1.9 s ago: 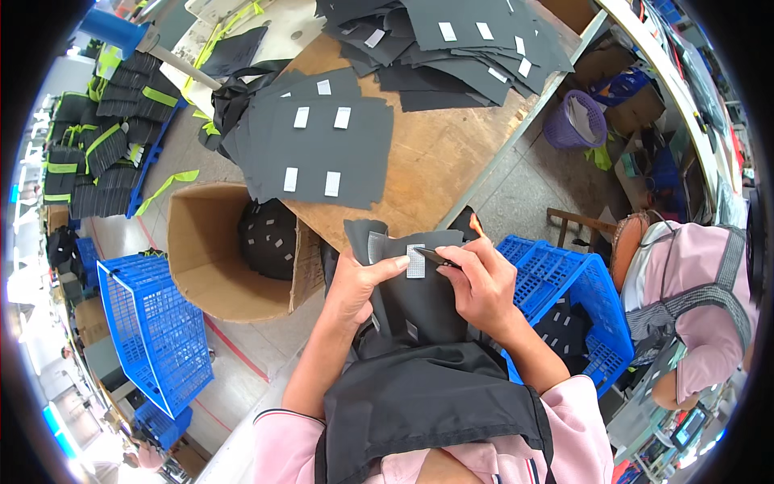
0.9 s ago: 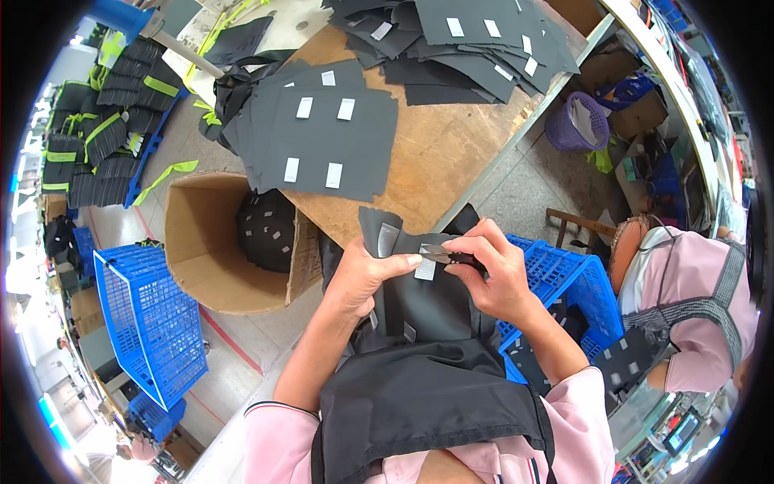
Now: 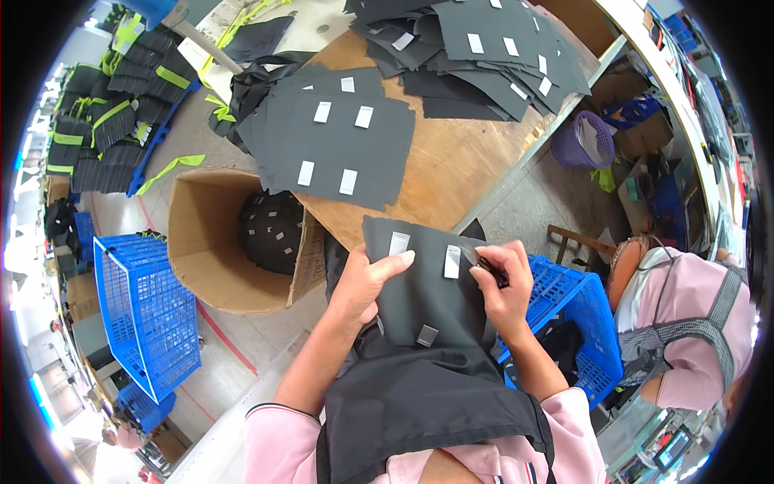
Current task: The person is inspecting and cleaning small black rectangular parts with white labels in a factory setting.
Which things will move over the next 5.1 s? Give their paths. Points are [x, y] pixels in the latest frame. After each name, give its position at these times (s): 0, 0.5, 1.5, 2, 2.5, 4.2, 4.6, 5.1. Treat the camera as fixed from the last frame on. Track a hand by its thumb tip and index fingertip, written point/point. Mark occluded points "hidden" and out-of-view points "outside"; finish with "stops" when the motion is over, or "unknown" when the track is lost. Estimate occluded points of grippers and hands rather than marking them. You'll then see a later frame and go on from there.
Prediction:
thread snips with orange cord: [489, 266] [430, 246] [504, 129] [513, 235] [547, 225] [469, 239] [467, 263] [464, 265]
black fabric panel with white patches: [423, 288] [417, 280] [330, 143] stops
black fabric panel with white patches: [486, 25] [486, 25] [475, 54] [440, 281] [449, 263] [422, 290] stops
left hand: [415, 254]/[412, 239] [418, 254]/[410, 232] [342, 134]/[301, 104] [430, 236]/[433, 207] [415, 241]/[405, 233] [412, 238]/[419, 237] [420, 248]/[424, 244] [417, 254]/[421, 245]
right hand: [474, 266]/[481, 251] [437, 248]/[437, 234] [501, 133]/[487, 107] [498, 250]/[485, 240] [533, 231]/[524, 213] [449, 251]/[459, 246] [463, 269]/[469, 247] [463, 269]/[470, 250]

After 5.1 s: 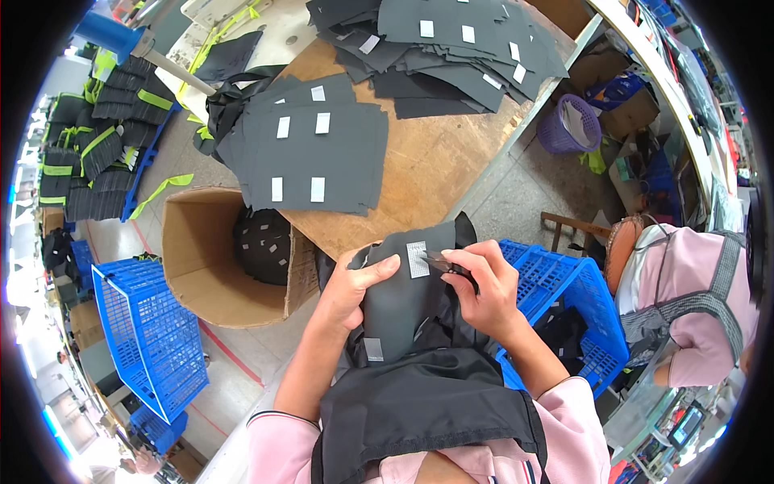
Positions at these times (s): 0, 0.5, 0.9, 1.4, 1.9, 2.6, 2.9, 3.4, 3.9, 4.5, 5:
thread snips with orange cord: [447, 266] [459, 255] [462, 261] [456, 227] [437, 258] [436, 252] [457, 257] [451, 277] [435, 272] [440, 269] [474, 72]
black fabric panel with white patches: [405, 293] [401, 294] [393, 254] [398, 282] [395, 278] [392, 279] [402, 288] [407, 290] [409, 293] [410, 297] [314, 155]
left hand: [398, 260]/[404, 249] [394, 258]/[398, 248] [361, 244]/[369, 226] [411, 263]/[407, 254] [408, 260]/[404, 249] [407, 262]/[403, 253] [393, 246]/[394, 232] [396, 256]/[395, 247] [392, 258]/[395, 253] [394, 255]/[396, 254] [272, 149]/[219, 132]
right hand: [448, 270]/[452, 251] [452, 260]/[457, 244] [444, 261]/[447, 273] [429, 246]/[441, 218] [438, 263]/[439, 244] [442, 260]/[444, 243] [437, 279]/[444, 271] [441, 284]/[448, 261] [433, 278]/[437, 260] [444, 275]/[445, 255] [466, 79]/[478, 59]

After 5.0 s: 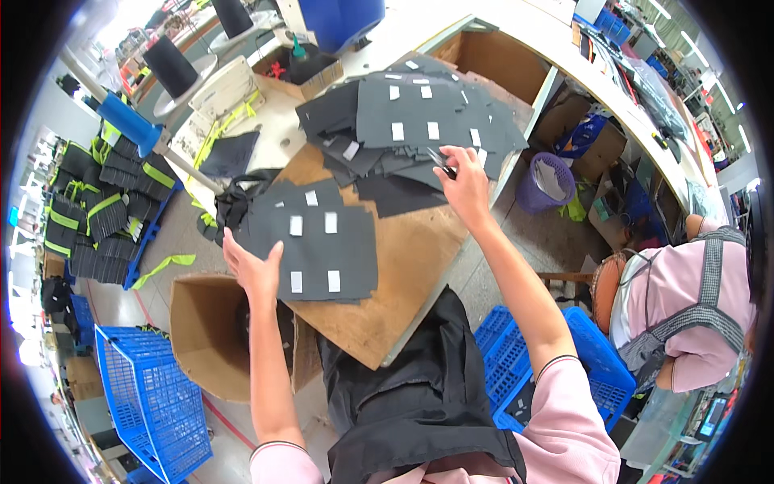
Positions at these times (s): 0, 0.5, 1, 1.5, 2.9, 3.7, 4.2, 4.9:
thread snips with orange cord: [444, 166] [432, 168] [415, 304] [451, 326] [443, 308] [408, 333] [416, 337] [443, 348]
black fabric panel with white patches: [412, 111] [415, 128] [426, 304] [403, 360] [392, 362] [381, 364] [381, 364] [361, 337]
left hand: [278, 244]/[232, 227] [334, 255]/[304, 230] [396, 298]/[398, 294] [402, 326]/[389, 312] [376, 349]/[381, 327] [379, 338]/[383, 332] [381, 339]/[384, 332] [344, 317]/[348, 303]
right hand: [437, 173]/[445, 153] [437, 169]/[438, 163] [402, 314]/[382, 304] [438, 328]/[445, 308] [423, 324]/[435, 315] [412, 339]/[410, 326] [415, 341]/[415, 328] [429, 359]/[427, 345]

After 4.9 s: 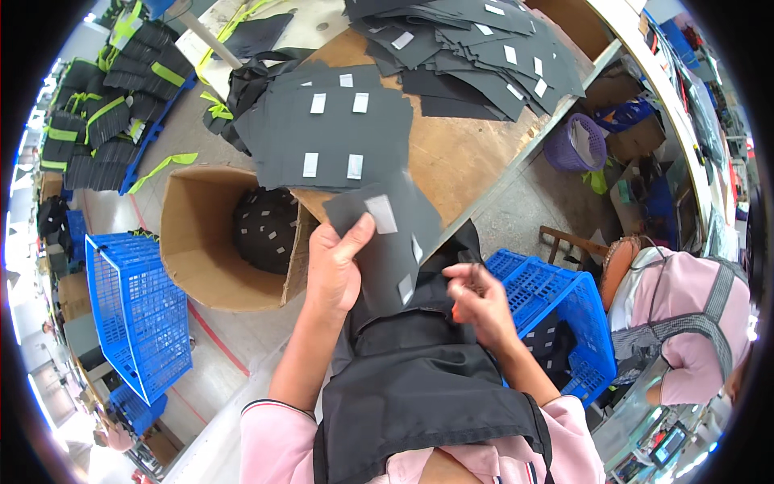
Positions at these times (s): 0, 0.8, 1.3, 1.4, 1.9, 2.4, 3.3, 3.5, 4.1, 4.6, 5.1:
thread snips with orange cord: [466, 276] [469, 251] [475, 255] [456, 266] [455, 262] [474, 242] [447, 253] [445, 247] [497, 54] [452, 4] [502, 201]
black fabric panel with white patches: [389, 242] [408, 286] [407, 279] [404, 281] [406, 285] [423, 290] [420, 280] [415, 279] [353, 147] stops
black fabric panel with white patches: [382, 5] [382, 5] [382, 5] [382, 5] [382, 5] [382, 5] [382, 5] [382, 5] [382, 5] [402, 6] [475, 179]
left hand: [367, 216]/[372, 201] [415, 259]/[401, 197] [415, 243]/[415, 239] [413, 239]/[415, 241] [417, 245]/[412, 250] [412, 233]/[414, 234] [420, 251]/[419, 245] [417, 249]/[418, 245] [329, 138]/[289, 91] [345, 148]/[330, 119] [449, 192]/[443, 147]
right hand: [450, 286]/[447, 269] [447, 273]/[439, 257] [457, 258]/[471, 228] [449, 272]/[457, 248] [455, 267]/[461, 251] [453, 258]/[460, 252] [458, 263]/[458, 244] [458, 261]/[457, 243] [489, 54]/[498, 46] [436, 2]/[441, 3] [476, 197]/[485, 183]

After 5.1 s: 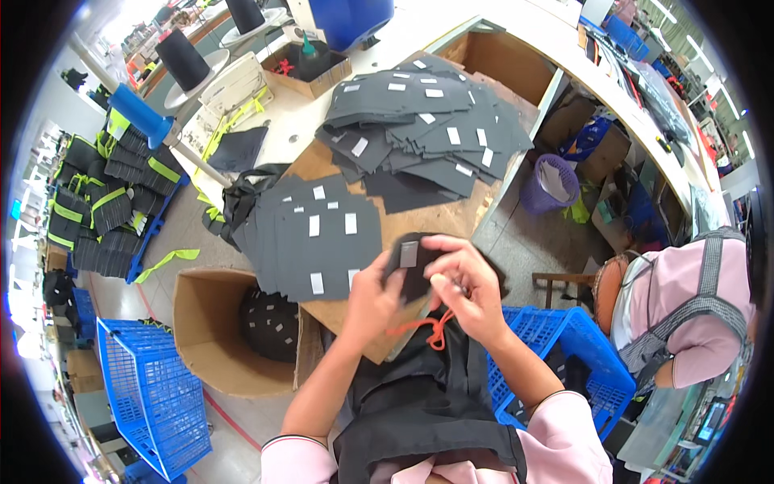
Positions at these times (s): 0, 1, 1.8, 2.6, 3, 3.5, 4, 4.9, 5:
thread snips with orange cord: [452, 283] [424, 340] [429, 332] [445, 333] [424, 333] [431, 334] [438, 325] [425, 336] [438, 337]
black fabric panel with white patches: [433, 266] [403, 358] [397, 356] [401, 357] [399, 360] [397, 364] [371, 316] [397, 355] [397, 356]
left hand: [413, 281]/[403, 244] [388, 327]/[396, 329] [388, 327]/[395, 331] [400, 332]/[400, 326] [402, 338]/[397, 329] [405, 344]/[400, 331] [342, 312]/[336, 292] [402, 340]/[400, 329] [399, 343]/[397, 329]
right hand: [431, 284]/[436, 272] [427, 345]/[426, 326] [426, 344]/[424, 316] [435, 337]/[439, 317] [427, 340]/[427, 324] [429, 340]/[434, 327] [423, 333]/[416, 336] [429, 345]/[431, 328] [431, 344]/[435, 328]

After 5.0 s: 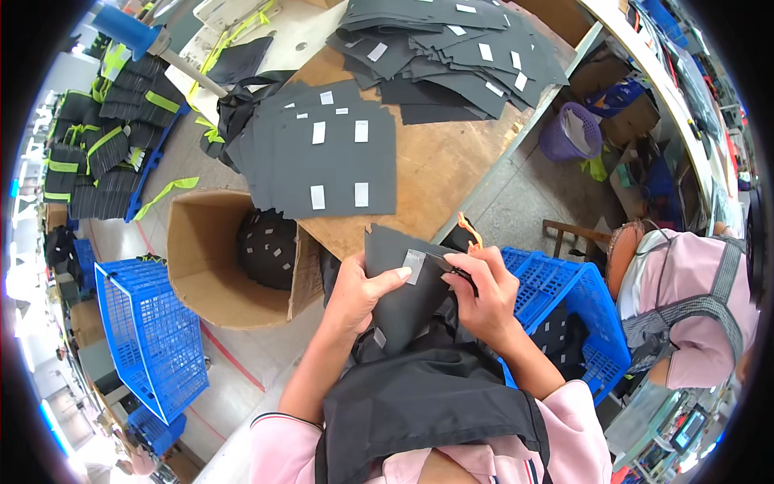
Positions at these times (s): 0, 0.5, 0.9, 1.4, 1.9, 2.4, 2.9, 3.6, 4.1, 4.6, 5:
thread snips with orange cord: [453, 269] [442, 274] [474, 270] [456, 258] [448, 270] [449, 261] [483, 91] [419, 46] [477, 129] [502, 96] [499, 197]
black fabric panel with white patches: [404, 287] [407, 290] [414, 294] [415, 294] [408, 291] [414, 279] [327, 157] [318, 154] stops
black fabric panel with white patches: [394, 8] [394, 8] [394, 8] [394, 8] [394, 8] [394, 8] [394, 8] [396, 19] [408, 72] [384, 80] [433, 250]
bunch of black fabric panels: [438, 15] [438, 15] [438, 15] [438, 15] [438, 15] [438, 15] [438, 15] [443, 12] [451, 65] [428, 58] [428, 58]
left hand: [407, 271]/[406, 254] [409, 273]/[408, 257] [409, 276]/[411, 262] [412, 271]/[407, 246] [405, 257]/[395, 242] [413, 252]/[401, 233] [290, 149]/[230, 124] [345, 171]/[328, 141] [335, 159]/[318, 131] [381, 155]/[356, 112] [418, 217]/[412, 202]
right hand: [445, 275]/[451, 256] [444, 282]/[451, 264] [464, 273]/[472, 257] [440, 276]/[440, 253] [450, 280]/[450, 259] [451, 271]/[451, 253] [466, 95]/[470, 87] [426, 46]/[426, 42] [461, 137]/[462, 113] [487, 90]/[495, 84] [482, 211]/[488, 192]

